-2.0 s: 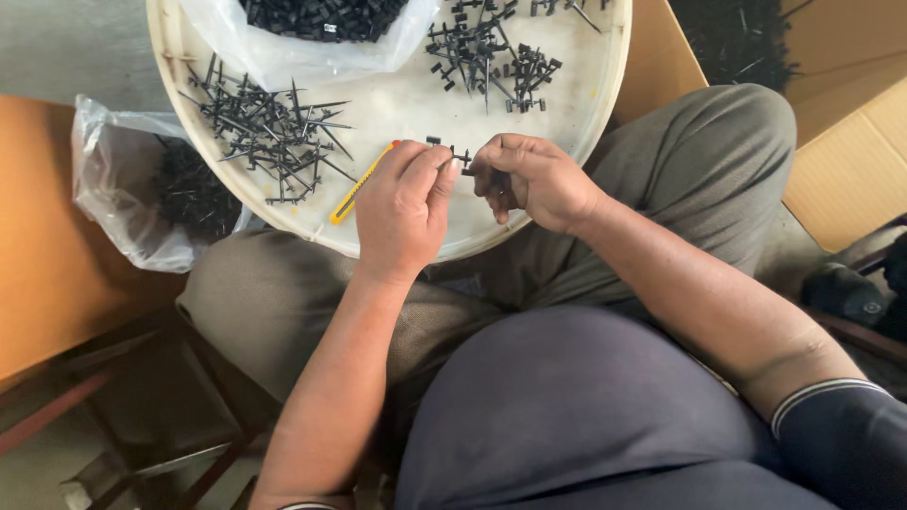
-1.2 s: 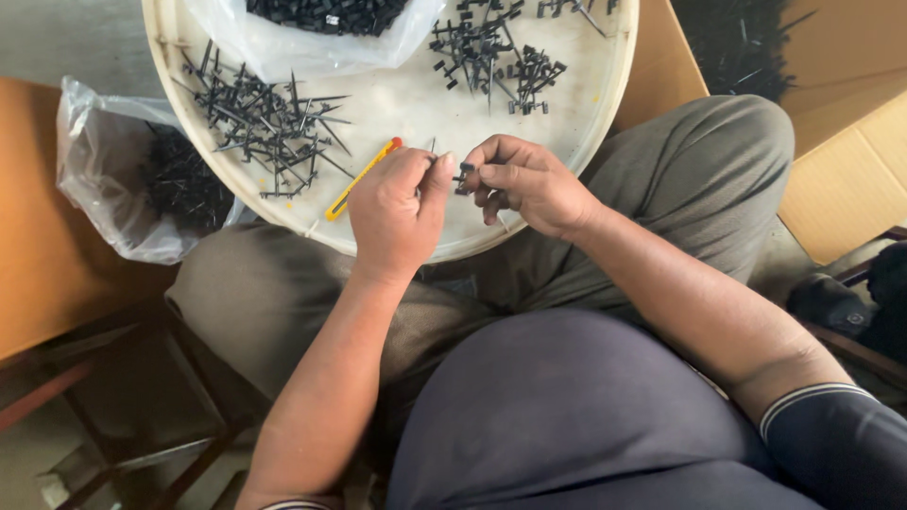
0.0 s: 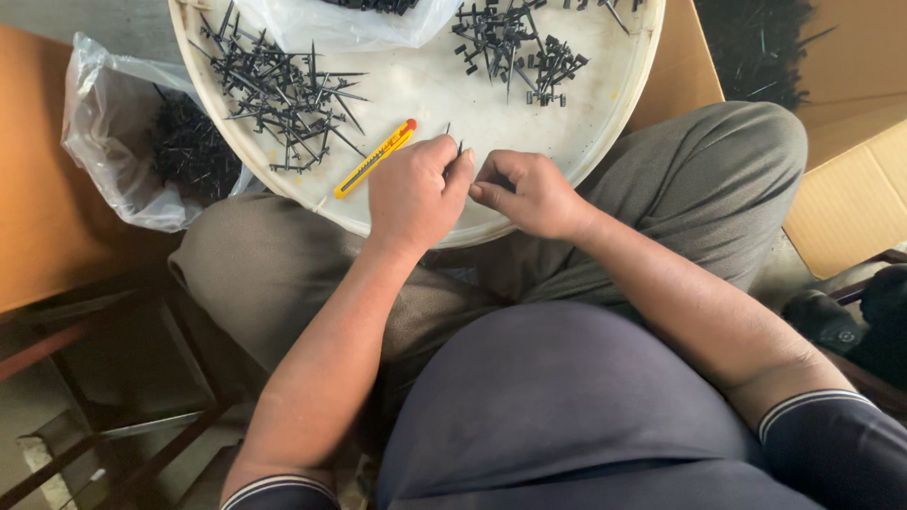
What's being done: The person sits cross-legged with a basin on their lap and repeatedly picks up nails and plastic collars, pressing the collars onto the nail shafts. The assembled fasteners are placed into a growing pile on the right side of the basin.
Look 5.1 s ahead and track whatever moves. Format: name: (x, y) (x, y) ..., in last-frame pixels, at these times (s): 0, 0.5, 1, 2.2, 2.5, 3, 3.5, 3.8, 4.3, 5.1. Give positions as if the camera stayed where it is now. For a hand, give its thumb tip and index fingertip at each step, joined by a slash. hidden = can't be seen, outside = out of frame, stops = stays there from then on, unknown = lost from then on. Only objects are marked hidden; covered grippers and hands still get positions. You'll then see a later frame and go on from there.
black plastic spike with collars: (459, 156) (279, 100) hidden hidden hidden hidden hidden hidden hidden hidden
black plastic spike with collars: (454, 161) (454, 161) hidden (489, 169) (495, 168) (481, 150) (472, 188) (462, 181) (470, 175) (478, 156)
left hand: (469, 155)/(444, 175) (306, 99)/(267, 97) (447, 178)/(438, 176) (482, 166)/(470, 162) (491, 168)/(477, 172) (480, 152)/(470, 148) (483, 165)/(458, 180) (473, 149)/(454, 178) (476, 145)/(454, 161) (473, 153)/(460, 156)
right hand: (474, 191)/(486, 190) (536, 149)/(529, 139) (505, 146)/(502, 154) (499, 159)/(497, 156) (504, 141)/(511, 160) (504, 146)/(499, 164) (481, 189)/(496, 189) (484, 189)/(496, 186) (479, 165)/(479, 157) (493, 154)/(494, 172)

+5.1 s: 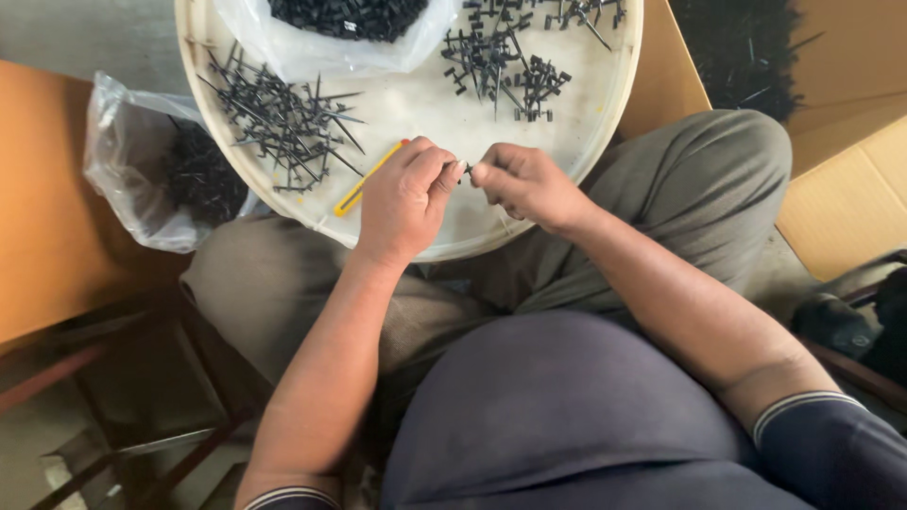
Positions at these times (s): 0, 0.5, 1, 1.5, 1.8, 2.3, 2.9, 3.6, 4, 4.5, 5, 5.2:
black plastic spike with collars: hidden hidden hidden (482, 102) (469, 183) (485, 199) (485, 173) (473, 159) (492, 171) (483, 154) (459, 173) (445, 162)
handful of black plastic collars: hidden hidden (496, 197) (505, 187) (512, 181) (533, 171) (520, 177) (511, 180) (506, 182) (516, 178) (526, 175) (530, 174)
left hand: (461, 167)/(448, 170) (341, 135)/(341, 153) (459, 126)/(467, 70) (495, 106)/(478, 83) (451, 155)/(461, 164) (482, 226)/(482, 201) (475, 183)/(472, 180) (468, 154)/(456, 159) (488, 181)/(480, 175) (483, 165)/(475, 159) (460, 149)/(451, 174) (442, 139)/(430, 166)
right hand: (481, 167)/(484, 184) (489, 175)/(498, 180) (483, 173)/(480, 184) (479, 177)/(478, 185) (503, 140)/(487, 157) (530, 134)/(521, 142) (511, 138)/(493, 150) (498, 149)/(494, 144) (501, 141)/(504, 160) (492, 155)/(492, 176) (481, 174)/(495, 175) (505, 146)/(504, 159)

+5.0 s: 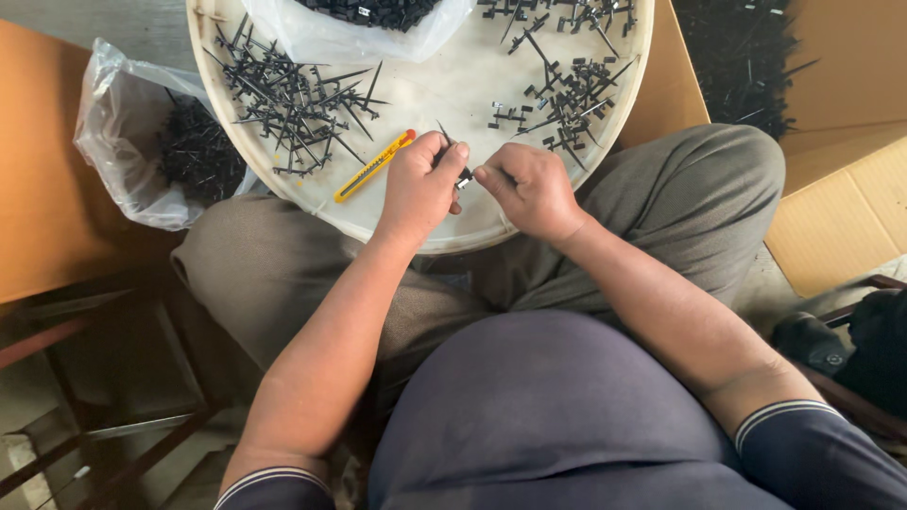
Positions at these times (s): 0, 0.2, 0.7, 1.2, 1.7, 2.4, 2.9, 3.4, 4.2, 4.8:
black plastic spike with collars: (459, 170) (446, 158) (485, 175) (485, 159) hidden hidden hidden hidden hidden hidden
black plastic spike with collars: (510, 118) (510, 118) (510, 118) (510, 118) (510, 118) (507, 104) (486, 192) (479, 174) (459, 166) (493, 196)
left hand: (462, 146)/(452, 170) (445, 135)/(432, 161) (485, 158)/(467, 168) (484, 151)/(468, 154) (379, 125)/(376, 145) (503, 105)/(501, 100) (475, 190)/(475, 184) (473, 170)/(463, 168) (453, 150)/(435, 184) (494, 182)/(473, 193)
right hand: (481, 173)/(495, 174) (505, 147)/(504, 160) (487, 157)/(497, 166) (512, 153)/(502, 163) (493, 183)/(508, 184) (477, 188)/(486, 197) (479, 180)/(481, 180) (510, 152)/(502, 164) (514, 160)/(514, 166) (502, 150)/(507, 171)

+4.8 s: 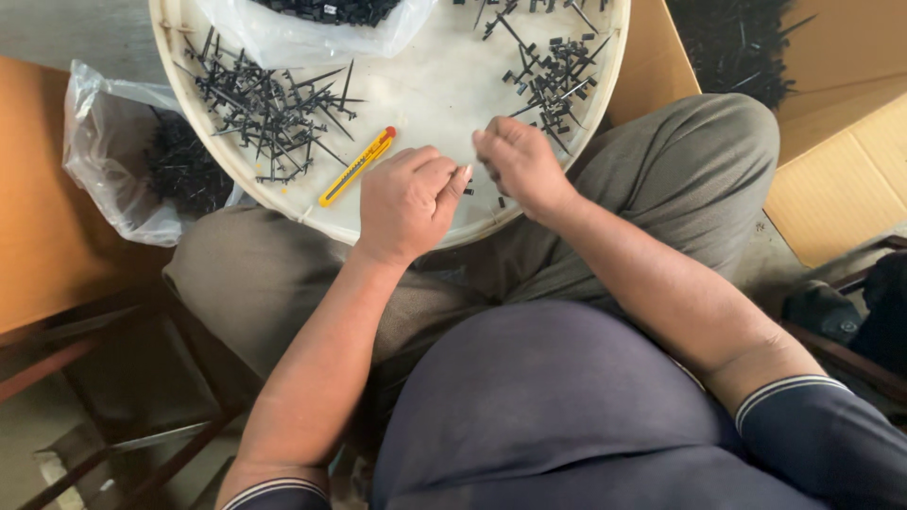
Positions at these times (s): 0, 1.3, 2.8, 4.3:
left hand: (468, 169)/(447, 182) (292, 107)/(257, 99) (455, 167)/(446, 192) (457, 154)/(445, 163)
right hand: (480, 134)/(487, 155) (476, 178)/(475, 169) (476, 152)/(486, 158) (465, 163)/(477, 177)

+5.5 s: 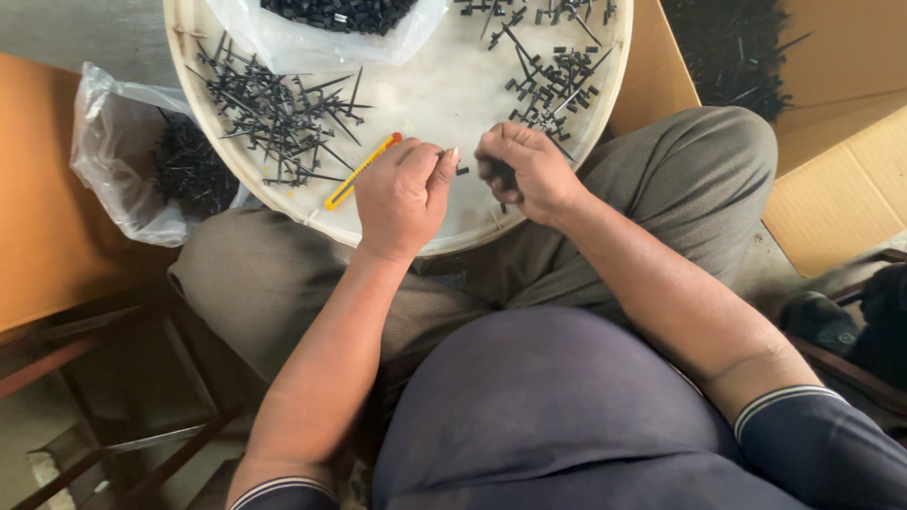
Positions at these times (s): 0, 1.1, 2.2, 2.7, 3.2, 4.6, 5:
black plastic spike with collars: (459, 170) (299, 149) hidden hidden hidden hidden hidden
black plastic spike with collars: hidden hidden hidden (494, 148) (464, 168) (445, 164) (480, 176)
handful of black plastic collars: (502, 174) (535, 192) hidden hidden hidden hidden hidden
left hand: (459, 149)/(440, 164) (312, 130)/(318, 133) (467, 153)/(454, 152) (443, 126)/(459, 148) (465, 149)/(459, 169) (453, 139)/(448, 163) (479, 155)/(460, 173)
right hand: (489, 135)/(489, 152) (542, 164)/(534, 169) (568, 139)/(572, 128) (516, 158)/(522, 148) (503, 178)/(499, 161) (507, 144)/(512, 145) (484, 169)/(490, 163)

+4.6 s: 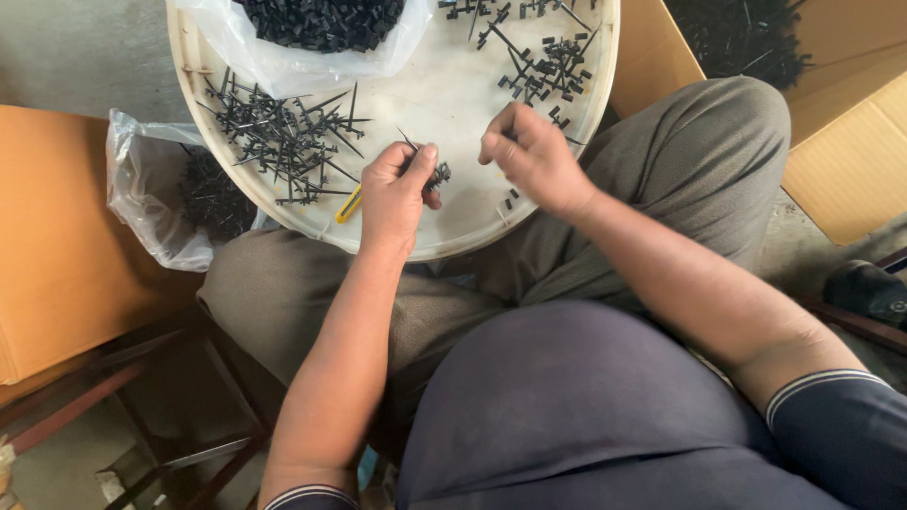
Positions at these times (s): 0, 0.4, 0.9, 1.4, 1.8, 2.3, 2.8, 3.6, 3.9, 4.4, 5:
black plastic spike with collars: (431, 169) (465, 177) (458, 163) (420, 195) hidden hidden hidden hidden hidden hidden hidden
black plastic spike with collars: hidden hidden hidden (540, 135) (518, 137) (493, 140) (464, 162) (461, 152) (458, 165) stops
left hand: (435, 144)/(434, 167) (460, 156)/(445, 176) (456, 156)/(436, 161) (418, 165)/(411, 186) (310, 125)/(276, 125) (465, 164)/(450, 140) (456, 159)/(448, 165) (449, 152)/(441, 157) (446, 153)/(435, 166) (438, 148)/(426, 174) (452, 150)/(435, 169)
right hand: (487, 142)/(492, 143) (468, 170)/(474, 163) (485, 146)/(478, 154) (456, 189)/(469, 180) (538, 66)/(534, 82) (484, 121)/(512, 111) (486, 136)/(486, 131) (490, 136)/(485, 148) (463, 169)/(479, 169) (479, 145)/(471, 146) (486, 133)/(484, 143)

